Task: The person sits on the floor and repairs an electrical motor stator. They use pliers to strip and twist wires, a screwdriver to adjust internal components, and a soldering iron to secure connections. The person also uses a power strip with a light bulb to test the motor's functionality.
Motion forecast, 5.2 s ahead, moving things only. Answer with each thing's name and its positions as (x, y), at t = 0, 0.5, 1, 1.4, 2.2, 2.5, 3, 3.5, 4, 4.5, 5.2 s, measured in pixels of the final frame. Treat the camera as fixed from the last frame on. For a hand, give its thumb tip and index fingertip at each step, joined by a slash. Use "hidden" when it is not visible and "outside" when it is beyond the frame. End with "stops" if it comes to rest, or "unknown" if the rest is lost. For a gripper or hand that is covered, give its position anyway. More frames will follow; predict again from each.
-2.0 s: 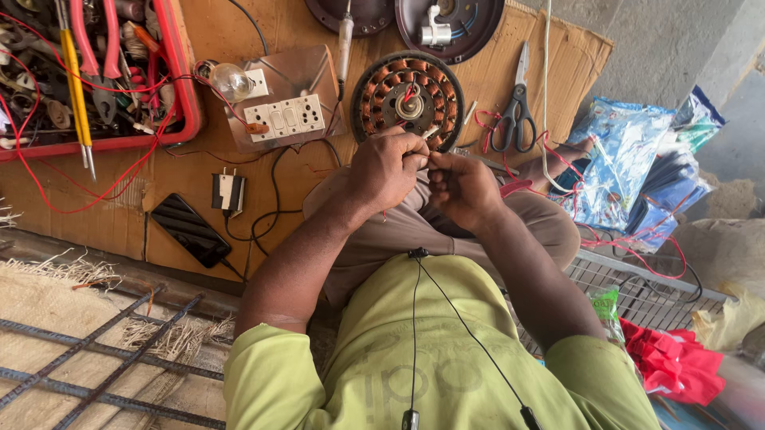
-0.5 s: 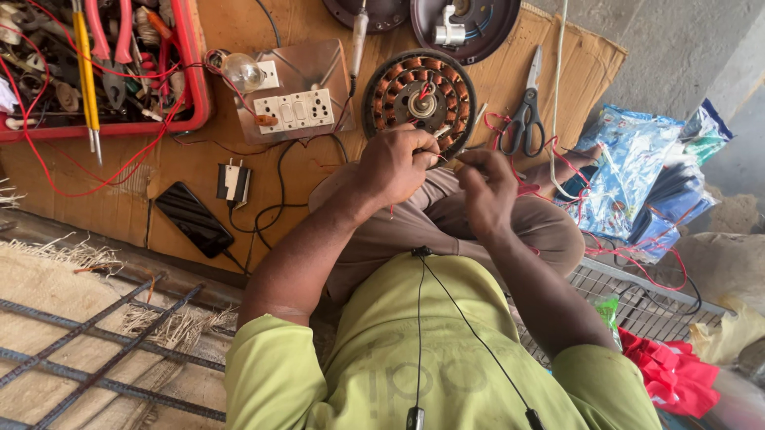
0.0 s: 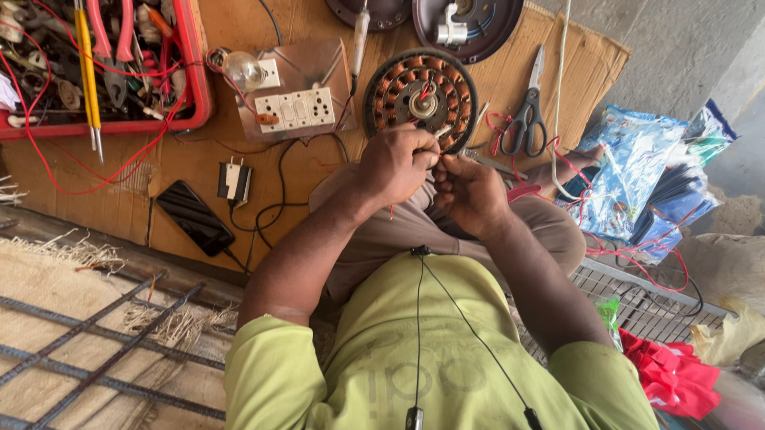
right hand: (450, 161)/(442, 164) (445, 162)/(451, 158) (443, 169)/(448, 154) (463, 164)/(450, 161) (449, 170)/(457, 152) (448, 155)/(444, 162) (440, 165)/(446, 153) (462, 165)/(454, 158) (444, 166)/(448, 161) (446, 165)/(448, 158) (470, 142)/(459, 152)

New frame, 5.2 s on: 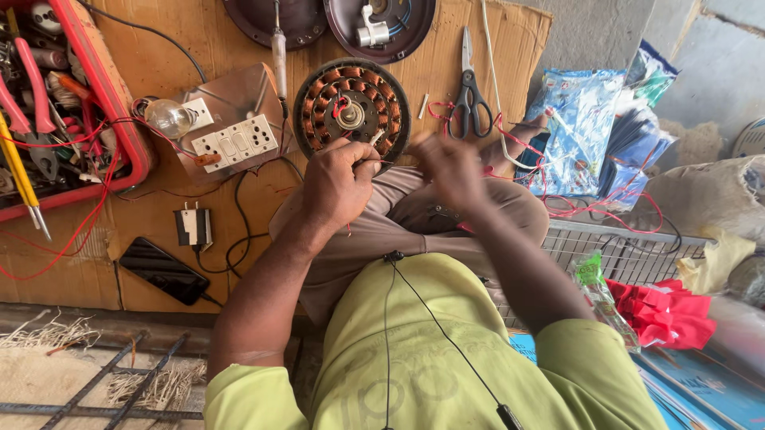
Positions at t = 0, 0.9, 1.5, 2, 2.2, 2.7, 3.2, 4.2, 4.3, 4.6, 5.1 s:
black-handled scissors: (469, 88) (471, 76) (509, 152) (420, 190) (416, 187) (410, 183) (415, 179) (465, 102) stops
loose tangled red wire: (442, 115) (451, 100) (490, 173) (418, 220) (414, 214) (412, 210) (417, 207) (425, 117) stops
stator lead wires with white sleeves: (375, 142) (376, 142) (388, 119) (386, 121) (383, 122) (381, 119) (383, 121) (376, 124) (376, 126) (376, 125) (371, 136)
left hand: (376, 163)/(376, 158) (380, 163)/(381, 156) (394, 143)/(392, 139) (396, 142)/(394, 137) (395, 143)/(394, 139) (397, 144)/(397, 141) (399, 145)/(398, 139) (375, 160)/(377, 135) (375, 158)/(377, 134) (369, 151)/(369, 132) (365, 152)/(364, 129)
right hand: (421, 142)/(415, 153) (463, 104)/(465, 107) (488, 186)/(492, 170) (410, 228)/(419, 218) (406, 217)/(410, 217) (400, 201)/(398, 204) (406, 201)/(404, 204) (416, 144)/(413, 135) (405, 149)/(403, 137) (395, 156)/(389, 147) (381, 163)/(375, 144)

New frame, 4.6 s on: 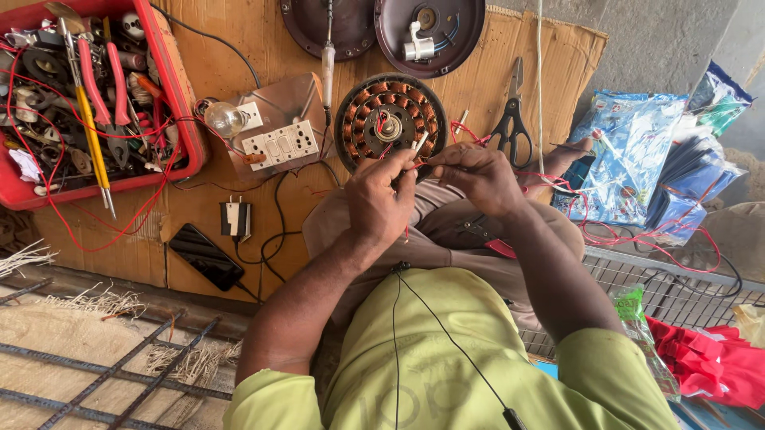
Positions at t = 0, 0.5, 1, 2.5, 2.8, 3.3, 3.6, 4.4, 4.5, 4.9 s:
stator lead wires with white sleeves: (420, 146) (414, 156) (405, 165) hidden (360, 162) (357, 144) (376, 155) (406, 152) stops
left hand: (411, 172)/(412, 154) (407, 171)/(408, 150) (363, 147)/(358, 139) (374, 158)/(375, 145) (348, 151)/(345, 141) (342, 144)/(340, 135) (368, 160)/(365, 143) (392, 159)/(391, 148) (394, 158)/(393, 148) (399, 158)/(399, 147)
right hand: (437, 175)/(431, 166) (423, 183)/(417, 164) (428, 162)/(429, 155) (397, 159)/(384, 141) (370, 158)/(362, 154) (377, 156)/(369, 149) (398, 153)/(395, 141) (421, 165)/(423, 149) stops

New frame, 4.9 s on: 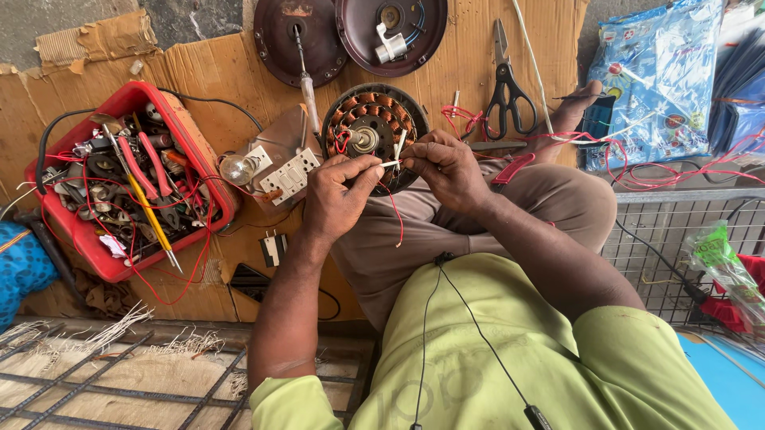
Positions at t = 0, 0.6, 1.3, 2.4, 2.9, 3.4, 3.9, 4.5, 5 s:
left hand: (379, 169)/(378, 158) (380, 173)/(379, 161) (391, 172)/(379, 169) (390, 148)/(386, 146) (347, 174)/(347, 169) (373, 182)/(381, 183) (383, 184)/(385, 174) (410, 191)/(401, 193) (350, 207)/(347, 200)
right hand: (408, 165)/(406, 154) (407, 161)/(410, 153) (419, 157)/(413, 148) (401, 150)/(393, 136) (437, 167)/(434, 160) (395, 137)/(405, 157) (389, 157)/(398, 152) (384, 186)/(381, 158) (404, 196)/(384, 178)

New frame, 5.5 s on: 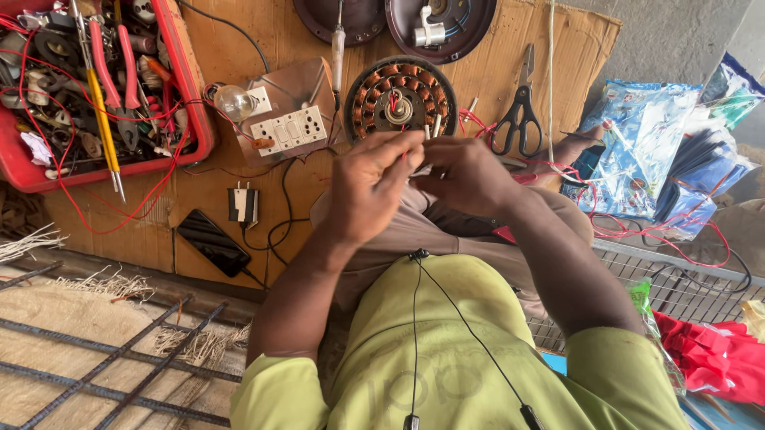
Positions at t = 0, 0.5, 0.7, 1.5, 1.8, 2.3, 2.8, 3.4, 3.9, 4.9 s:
stator lead wires with white sleeves: (430, 134) (438, 121) (445, 119) (437, 158) (436, 162) (446, 139) (442, 139) (445, 140) (444, 136) (429, 140)
left hand: (424, 160)/(425, 129) (447, 140)/(445, 126) (453, 143)/(453, 129) (418, 149)/(423, 131) (433, 140)/(434, 128) (435, 150)/(435, 139) (432, 158)/(438, 151) (437, 155)/(437, 146) (433, 152)/(438, 144) (431, 159)/(419, 144)
right hand: (419, 183)/(413, 162) (469, 134)/(462, 115) (465, 148)/(456, 124) (437, 149)/(445, 143) (439, 151)/(447, 143) (444, 156)/(458, 133) (437, 166)/(448, 150) (437, 163)/(460, 159) (440, 166)/(447, 148) (475, 129)/(477, 120)

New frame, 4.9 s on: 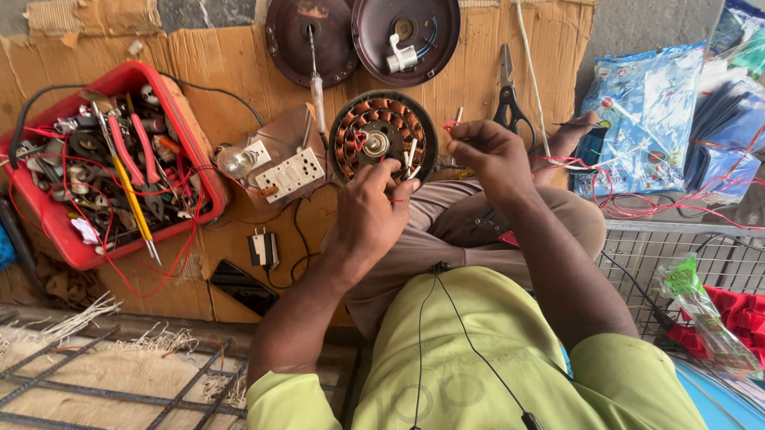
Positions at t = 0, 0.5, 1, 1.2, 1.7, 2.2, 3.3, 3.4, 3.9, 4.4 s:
stator lead wires with white sleeves: (410, 161) (400, 167) (398, 168) (397, 167) (393, 171) (394, 174) stops
left hand: (412, 180)/(399, 167) (392, 174)/(386, 175) (389, 174)/(379, 177) (388, 173)/(376, 176) (380, 175)/(370, 171) (380, 174)/(370, 170) (381, 177)/(371, 173) (382, 178)/(370, 174) (383, 178)/(372, 174) (333, 174)/(320, 163)
right hand: (453, 143)/(455, 134) (434, 136)/(434, 131) (428, 143)/(424, 135) (433, 141)/(429, 132) (442, 156)/(439, 150) (442, 172)/(439, 163) (431, 175)/(429, 172) (430, 175)/(429, 173) (434, 172)/(432, 171) (439, 179)/(439, 161)

